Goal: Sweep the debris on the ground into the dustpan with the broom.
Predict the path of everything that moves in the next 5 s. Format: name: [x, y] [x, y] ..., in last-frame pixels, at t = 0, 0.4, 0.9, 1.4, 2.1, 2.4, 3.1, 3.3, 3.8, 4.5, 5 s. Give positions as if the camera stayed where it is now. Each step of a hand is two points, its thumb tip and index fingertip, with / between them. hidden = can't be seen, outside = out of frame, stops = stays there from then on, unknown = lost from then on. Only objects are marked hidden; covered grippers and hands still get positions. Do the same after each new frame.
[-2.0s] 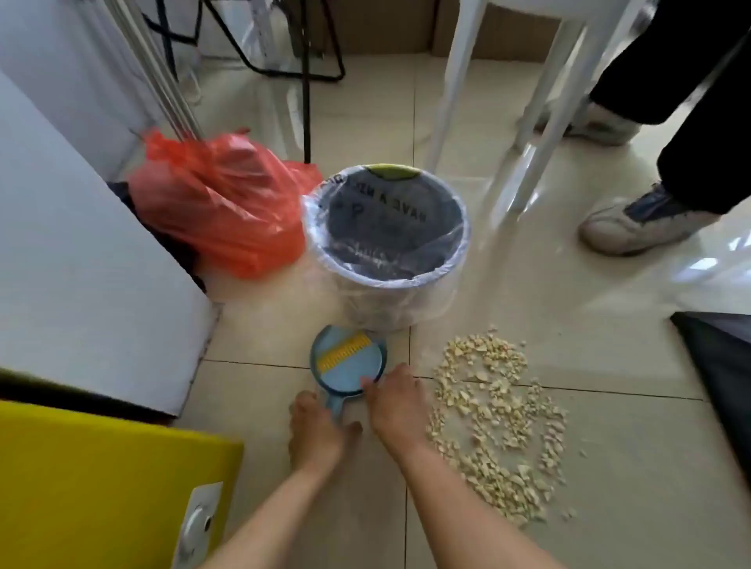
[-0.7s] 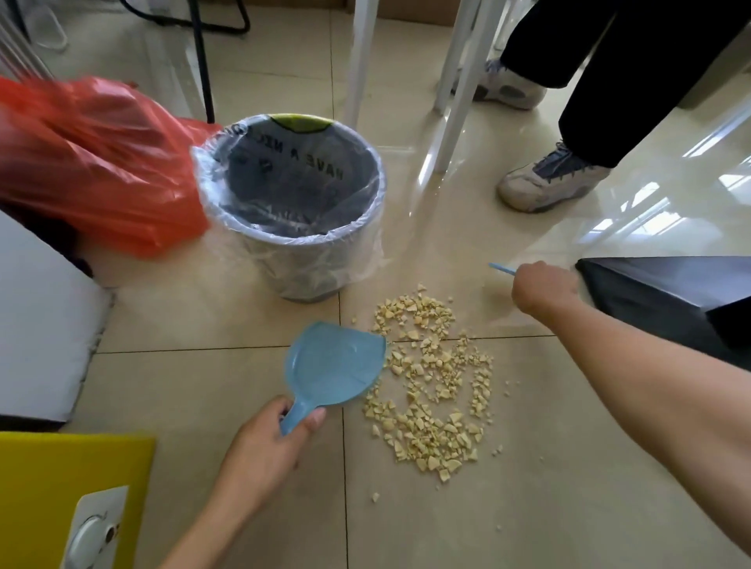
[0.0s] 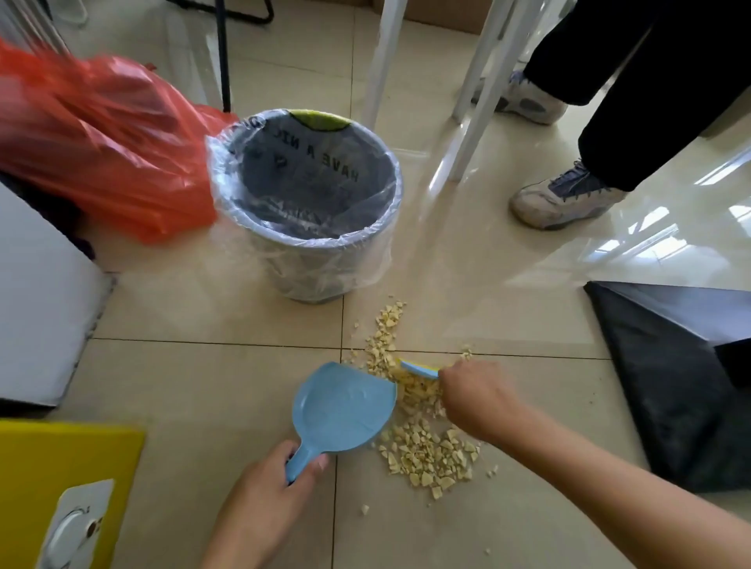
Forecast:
light blue dustpan: [339, 411] [315, 403] [274, 375] [250, 389] [238, 374] [205, 364] [262, 380] [268, 383] [316, 412] [360, 449] [362, 430]
blue hand broom with yellow bristles: [419, 372] [403, 290] [394, 373] [337, 389] [334, 451] [365, 407] [375, 473] [364, 518] [483, 482] [522, 382] [554, 379]
left hand: [319, 452]/[310, 467] [300, 449]/[297, 453] [260, 450]/[260, 453] [253, 460]/[256, 460] [241, 449]/[234, 463] [211, 442]/[197, 458] [248, 460]/[232, 471] [254, 464]/[236, 474] [291, 493]/[273, 502] [324, 528]/[307, 532] [331, 505]/[312, 505]
right hand: [455, 386]/[452, 390] [430, 303]/[425, 302] [432, 386]/[422, 376] [364, 416]/[340, 376] [356, 440]/[363, 455] [386, 402]/[400, 424] [398, 472]/[405, 500] [382, 500]/[399, 510] [509, 482]/[520, 510] [529, 409]/[530, 407] [584, 400]/[576, 400]

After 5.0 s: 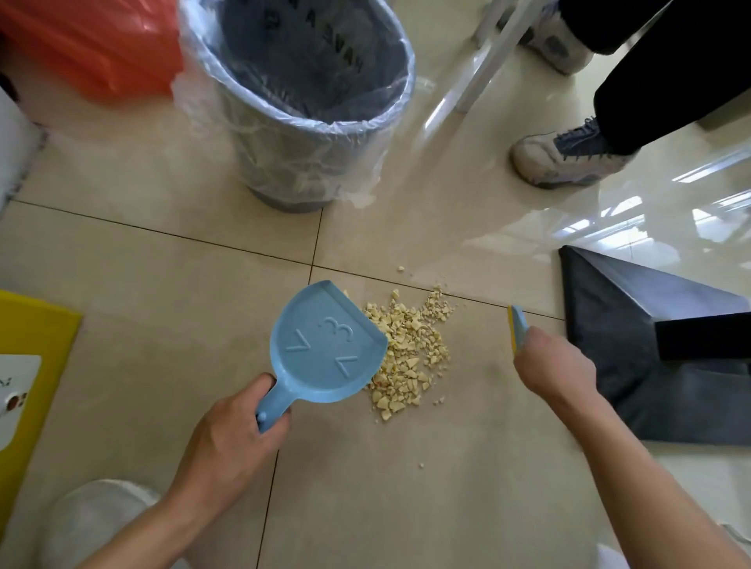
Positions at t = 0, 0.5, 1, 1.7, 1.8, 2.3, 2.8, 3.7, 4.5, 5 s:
light blue dustpan: [324, 347] [328, 344] [316, 328] [262, 298] [257, 296] [247, 300] [261, 326] [276, 328] [255, 360] [319, 384]
blue hand broom with yellow bristles: [518, 327] [410, 305] [428, 257] [373, 261] [359, 280] [349, 304] [382, 407] [480, 435] [489, 372] [393, 353]
pile of pale yellow debris: [408, 350] [396, 363] [375, 354] [375, 354] [375, 354] [375, 354] [388, 440] [382, 371] [382, 371] [368, 363]
left hand: [283, 411]/[264, 409] [284, 406]/[264, 410] [276, 394]/[260, 396] [236, 367]/[217, 376] [232, 365]/[213, 374] [223, 371]/[203, 381] [234, 391]/[221, 386] [242, 398]/[240, 385] [224, 390]/[197, 389] [293, 402]/[274, 407]
right hand: [539, 350]/[531, 350] [430, 329]/[425, 327] [452, 279]/[444, 274] [396, 283]/[381, 267] [381, 307]/[366, 295] [375, 330]/[355, 300] [410, 432]/[392, 398] [500, 453]/[494, 470] [501, 375]/[501, 390] [400, 373]/[403, 374]

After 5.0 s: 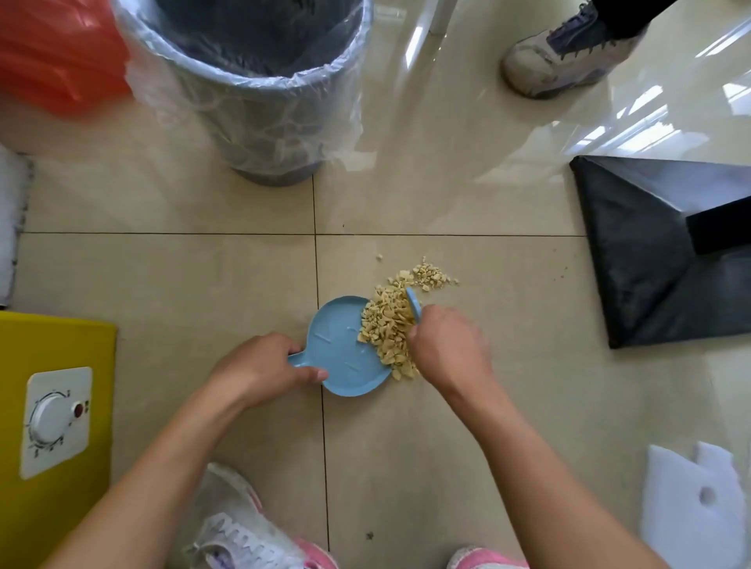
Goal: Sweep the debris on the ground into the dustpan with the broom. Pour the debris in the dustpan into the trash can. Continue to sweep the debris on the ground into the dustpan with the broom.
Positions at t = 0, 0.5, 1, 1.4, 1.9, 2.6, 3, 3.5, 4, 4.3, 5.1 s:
light blue dustpan: [347, 347] [354, 349] [350, 376] [346, 376] [329, 224] outside outside outside outside [234, 64] [232, 196]
blue hand broom with yellow bristles: [413, 305] [395, 331] [395, 351] [390, 359] [427, 110] outside outside outside outside [390, 232] [434, 285]
pile of pale yellow debris: [390, 319] [352, 347] [350, 372] [344, 373] [329, 225] outside [263, 32] [264, 60] stops
left hand: [327, 369]/[310, 376] [338, 373]/[314, 389] [328, 398]/[301, 409] [327, 400]/[296, 419] [296, 269]/[259, 300] [207, 5]/[198, 55] [190, 13]/outside [156, 26]/outside [218, 30]/[226, 34] [215, 168]/[215, 176] [209, 266]/[202, 292]
right hand: [423, 322]/[426, 323] [409, 350]/[419, 363] [408, 371]/[405, 374] [408, 380]/[408, 383] [462, 140]/[439, 134] outside outside outside outside [418, 246]/[435, 258] [460, 292]/[454, 302]

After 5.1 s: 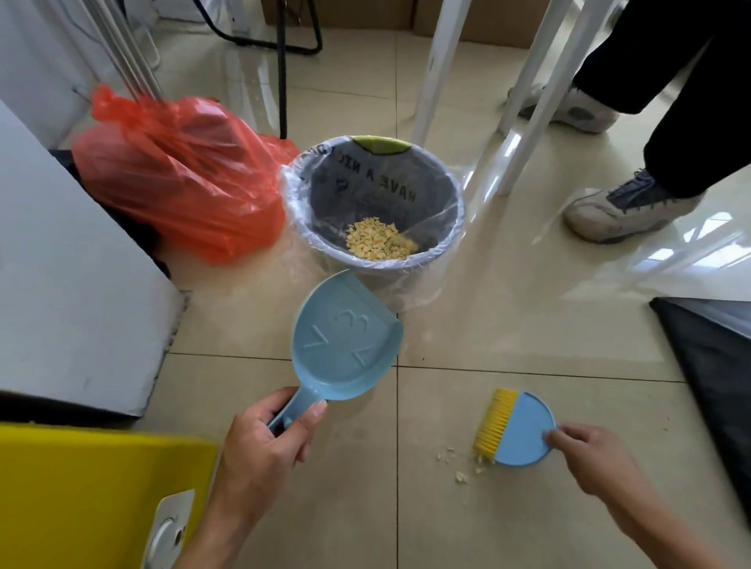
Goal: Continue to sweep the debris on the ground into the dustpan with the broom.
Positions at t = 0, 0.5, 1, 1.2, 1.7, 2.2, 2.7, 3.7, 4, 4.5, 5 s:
light blue dustpan: [344, 341] [389, 424] [380, 427] [365, 421] [361, 412] [353, 396] [356, 399] [379, 446] [387, 445] [470, 471] [417, 442]
blue hand broom with yellow bristles: [518, 428] [556, 388] [489, 490] [503, 430] [467, 508] [404, 464] [517, 511] [565, 390] [475, 503] [687, 404] [527, 487]
left hand: [320, 405]/[307, 426] [357, 471]/[349, 486] [349, 474]/[341, 488] [337, 471]/[323, 494] [335, 464]/[318, 485] [335, 450]/[319, 468] [339, 452]/[329, 466] [350, 487]/[336, 511] [357, 488]/[349, 509] [440, 517]/[441, 525] [398, 497]/[391, 500]
right hand: [548, 440]/[542, 451] [577, 404]/[585, 420] [517, 566]/[511, 538] [529, 467]/[523, 442] outside/[473, 536] [433, 510]/[411, 470] outside/[526, 529] [583, 418]/[579, 411] [487, 556]/[472, 497] [722, 448]/[712, 440] [522, 524]/[522, 504]

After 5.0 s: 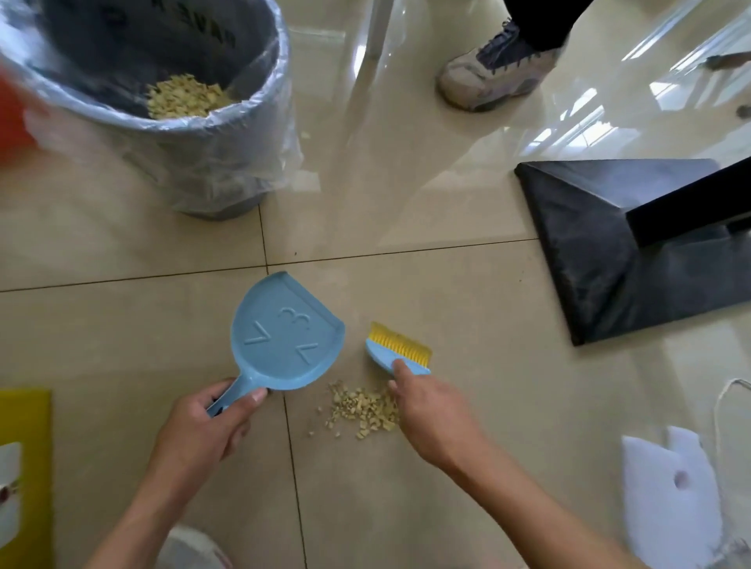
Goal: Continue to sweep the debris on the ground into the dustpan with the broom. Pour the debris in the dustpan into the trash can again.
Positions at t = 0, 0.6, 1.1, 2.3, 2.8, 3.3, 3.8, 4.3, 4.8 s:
light blue dustpan: [283, 336] [245, 353] [244, 363] [285, 430] [324, 449] [308, 458] [316, 460] [253, 259] outside
blue hand broom with yellow bristles: [398, 352] [333, 299] [343, 420] [470, 410] [336, 416] [419, 356] [310, 455] [333, 121] [247, 6]
left hand: [263, 390]/[262, 394] [216, 415]/[211, 421] [224, 432]/[220, 442] [241, 461]/[239, 467] [291, 469]/[264, 476] [273, 501]/[266, 514] [291, 504]/[290, 521] [228, 341]/[208, 374] [48, 86]/[35, 71]
right hand: [392, 382]/[395, 367] [347, 325]/[340, 306] [365, 452]/[353, 440] [475, 420]/[476, 432] [348, 439]/[348, 447] [436, 371]/[431, 369] [334, 478]/[328, 452] [397, 133]/[401, 153] outside

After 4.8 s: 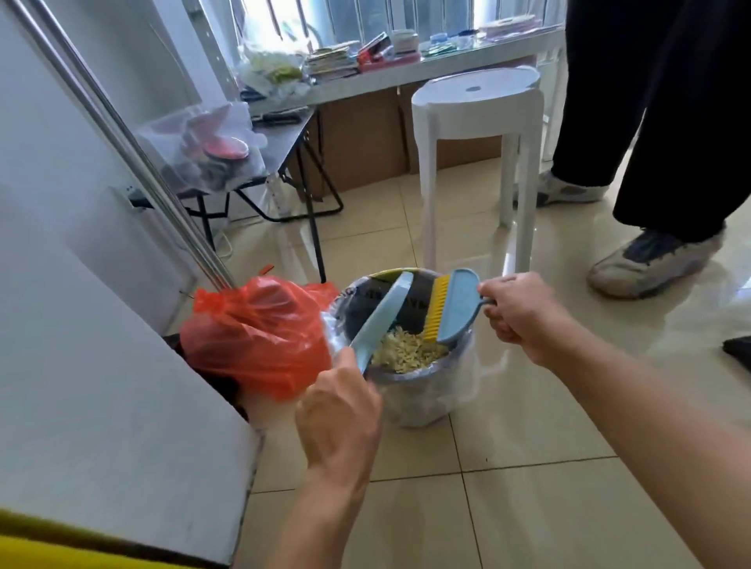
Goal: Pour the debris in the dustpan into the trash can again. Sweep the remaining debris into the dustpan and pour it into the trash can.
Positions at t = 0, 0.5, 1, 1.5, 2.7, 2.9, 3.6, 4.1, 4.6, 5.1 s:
light blue dustpan: [380, 319] [378, 321] [374, 323] [374, 329] outside outside outside outside outside outside
blue hand broom with yellow bristles: [454, 306] [438, 297] [426, 296] [437, 303] outside outside outside outside outside outside
left hand: [361, 369]/[354, 361] [375, 364]/[377, 375] [383, 361]/[390, 371] [396, 367]/[397, 365] outside outside outside outside outside outside
right hand: [480, 291]/[482, 294] [478, 284]/[466, 288] [449, 304]/[442, 279] [460, 332]/[451, 346] outside outside outside outside outside outside

